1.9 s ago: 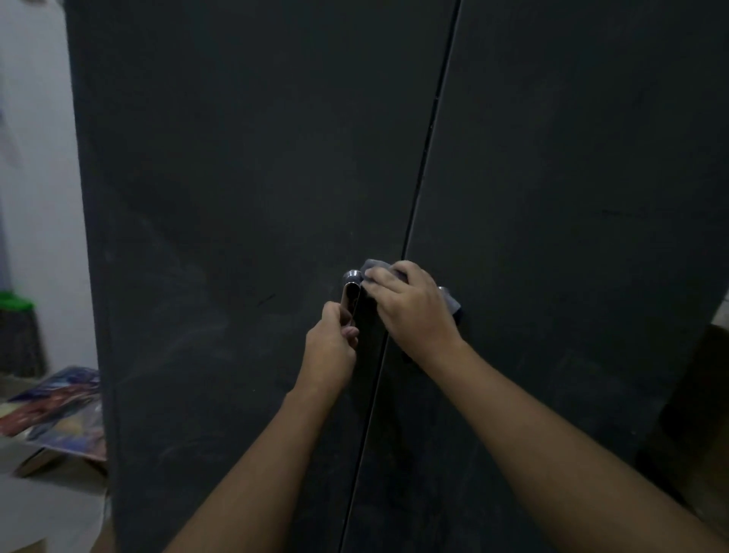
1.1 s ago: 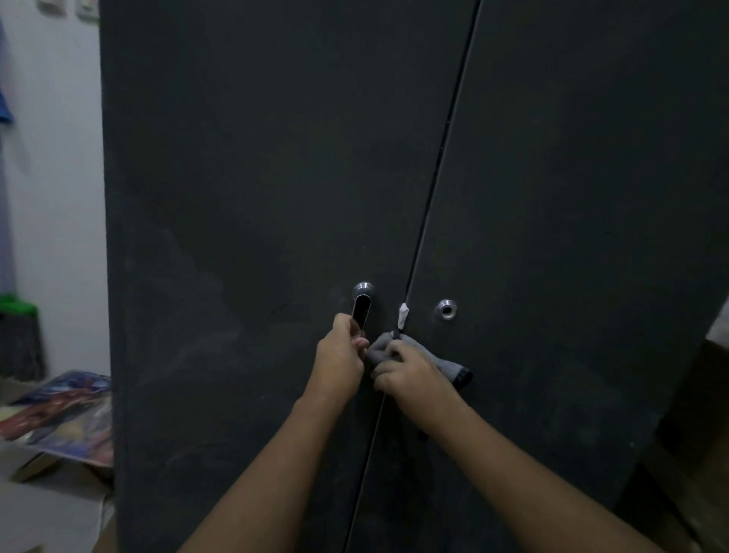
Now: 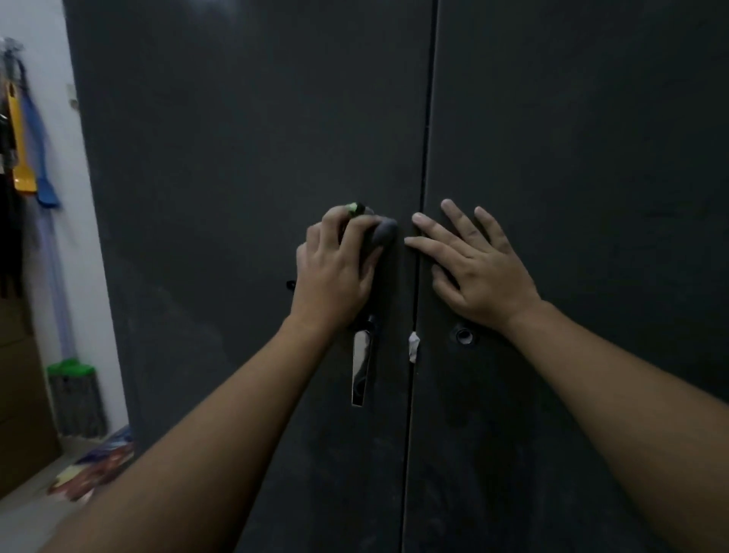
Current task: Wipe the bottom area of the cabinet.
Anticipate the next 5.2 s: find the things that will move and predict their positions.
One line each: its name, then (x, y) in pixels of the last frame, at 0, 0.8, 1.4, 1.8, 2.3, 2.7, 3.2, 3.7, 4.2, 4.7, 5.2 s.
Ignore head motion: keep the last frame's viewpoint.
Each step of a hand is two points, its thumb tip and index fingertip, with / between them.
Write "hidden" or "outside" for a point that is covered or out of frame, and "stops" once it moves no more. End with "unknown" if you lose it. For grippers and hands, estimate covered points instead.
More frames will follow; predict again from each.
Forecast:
gray and green cleaning cloth: (359, 234) (318, 335) (385, 449) (410, 387) (442, 430) (490, 372) (594, 437) (682, 355) (717, 440) outside (573, 442)
left hand: (379, 248)/(373, 218) (323, 336)/(315, 313) (389, 450)/(373, 423) (409, 372)/(381, 365) (477, 445)/(453, 436) (500, 377)/(483, 348) (622, 486)/(644, 442) (702, 380)/(694, 351) (724, 501)/outside outside (581, 473)/(595, 459)
right hand: (437, 266)/(413, 234) (433, 272)/(416, 232) (432, 279)/(417, 235) (432, 280)/(418, 237) (465, 306)/(439, 271) (618, 386)/(627, 339) (668, 467)/(710, 430) (676, 486)/outside outside outside (660, 532)/(685, 488)

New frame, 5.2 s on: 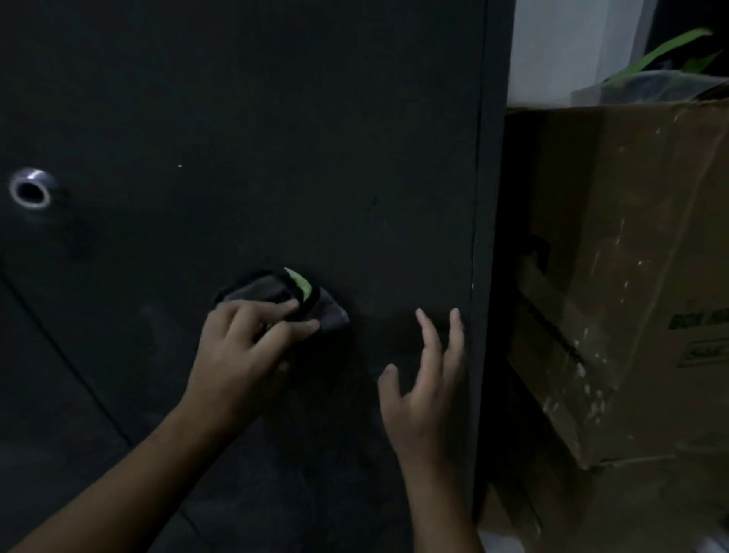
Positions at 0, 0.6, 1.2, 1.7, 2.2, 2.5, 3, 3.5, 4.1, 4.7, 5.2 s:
gray and green cleaning cloth: (282, 302) (343, 348) (134, 283) (122, 372) (210, 384) (194, 422) (197, 458) (209, 400) (406, 361) (437, 342) (434, 313)
left hand: (297, 335)/(308, 314) (361, 383)/(375, 362) (163, 311)/(150, 287) (133, 401)/(128, 377) (240, 406)/(233, 379) (217, 436)/(203, 423) (205, 474)/(179, 454) (218, 395)/(180, 386) (423, 379)/(429, 353) (439, 330)/(449, 280) (336, 365)/(365, 318)
right hand: (391, 364)/(418, 312) (421, 360)/(441, 311) (297, 387)/(309, 323) (278, 407)/(299, 336) (245, 433)/(271, 342) (296, 387)/(318, 333) (277, 410)/(304, 340) (304, 400)/(312, 335) (472, 353)/(473, 322) (419, 375)/(443, 335) (450, 343)/(464, 306)

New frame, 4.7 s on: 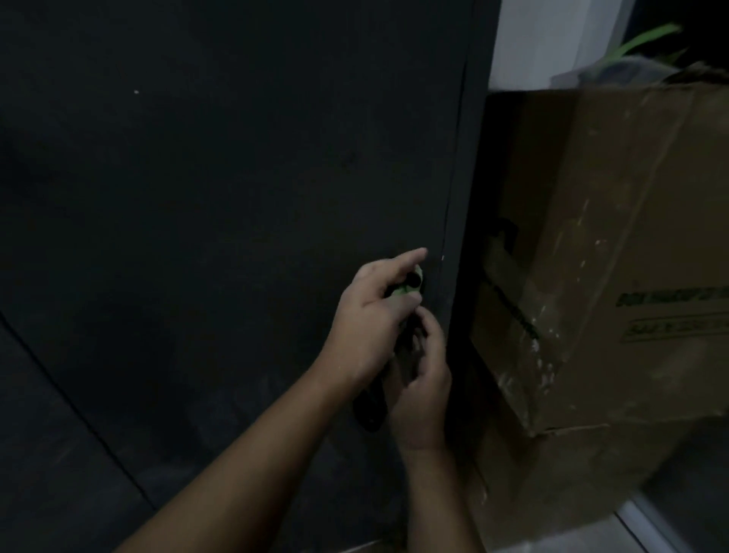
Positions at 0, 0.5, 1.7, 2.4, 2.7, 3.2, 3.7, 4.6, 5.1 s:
gray and green cleaning cloth: (406, 308) (405, 283) (335, 385) (244, 383) (229, 416) (181, 472) (204, 443) (303, 435) (414, 446)
left hand: (409, 295)/(422, 245) (303, 327)/(335, 282) (263, 386)/(294, 343) (35, 461)/(49, 360) (42, 516)/(44, 425) (53, 497)/(60, 422) (49, 510)/(51, 431) (201, 471)/(161, 403) (219, 471)/(204, 402)
right hand: (386, 342)/(412, 303) (418, 313)/(434, 276) (315, 388)/(321, 368) (218, 398)/(201, 359) (233, 425)/(202, 399) (160, 498)/(125, 486) (210, 450)/(189, 437) (313, 429)/(305, 407) (429, 428)/(445, 413)

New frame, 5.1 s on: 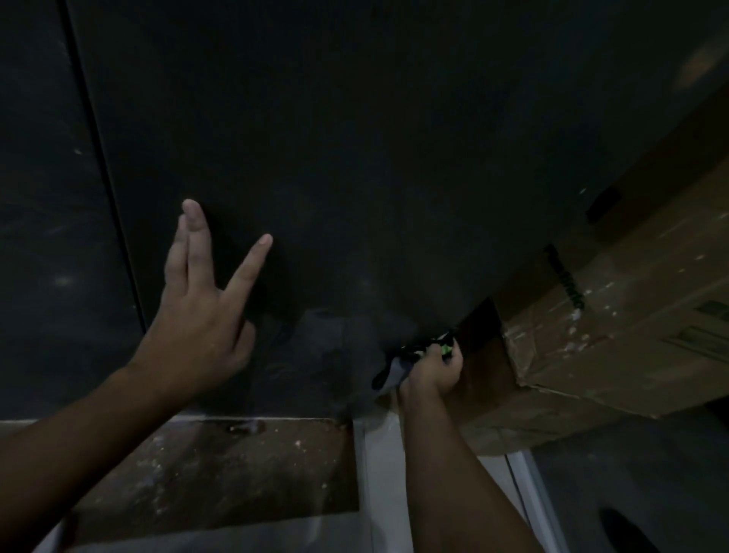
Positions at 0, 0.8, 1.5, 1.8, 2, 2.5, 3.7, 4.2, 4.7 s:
gray and green cleaning cloth: (412, 358) (349, 345) (246, 379) (257, 351) (257, 333) (204, 322) (308, 322) (422, 343) (374, 372)
left hand: (247, 314)/(256, 236) (245, 313)/(256, 249) (243, 308)/(247, 251) (222, 304)/(236, 257) (198, 277)/(200, 279) (200, 307)/(196, 321) (331, 327)/(308, 319) (437, 347)/(426, 348) (383, 383)/(374, 379)
right hand: (436, 349)/(452, 341) (349, 338)/(359, 333) (256, 349)/(252, 339) (269, 338)/(274, 321) (277, 323)/(283, 309) (262, 316)/(250, 305) (448, 288)/(485, 301) (473, 299)/(472, 293) (468, 302)/(466, 295)

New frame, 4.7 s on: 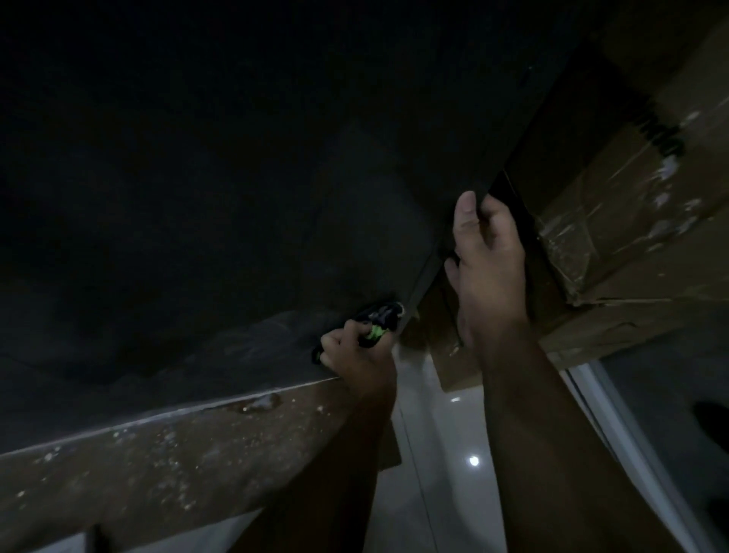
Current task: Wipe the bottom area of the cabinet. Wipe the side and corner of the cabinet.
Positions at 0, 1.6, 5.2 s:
gray and green cleaning cloth: (369, 325) (138, 311) hidden
left hand: (385, 335)/(370, 334) (129, 366)/(156, 308) (231, 373)/(259, 335)
right hand: (464, 198)/(459, 188) (63, 377)/(27, 319) unknown

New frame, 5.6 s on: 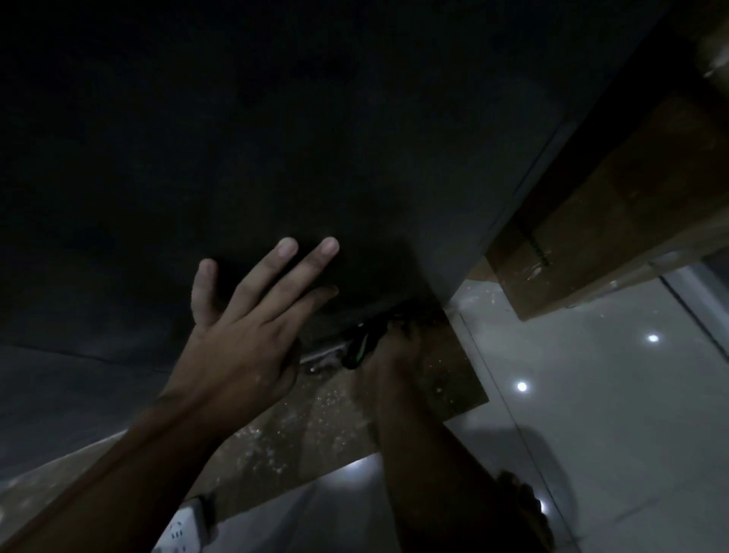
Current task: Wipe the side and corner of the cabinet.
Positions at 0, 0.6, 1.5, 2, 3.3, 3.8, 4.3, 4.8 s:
gray and green cleaning cloth: hidden (337, 342) (274, 367) (273, 365) hidden (432, 309) (427, 316) (351, 351)
left hand: (304, 337)/(327, 289) (241, 380)/(280, 327) (166, 387)/(215, 319) (102, 389)/(156, 336) (113, 390)/(162, 346) (133, 394)/(180, 349) (148, 382)/(184, 331) (161, 378)/(190, 327)

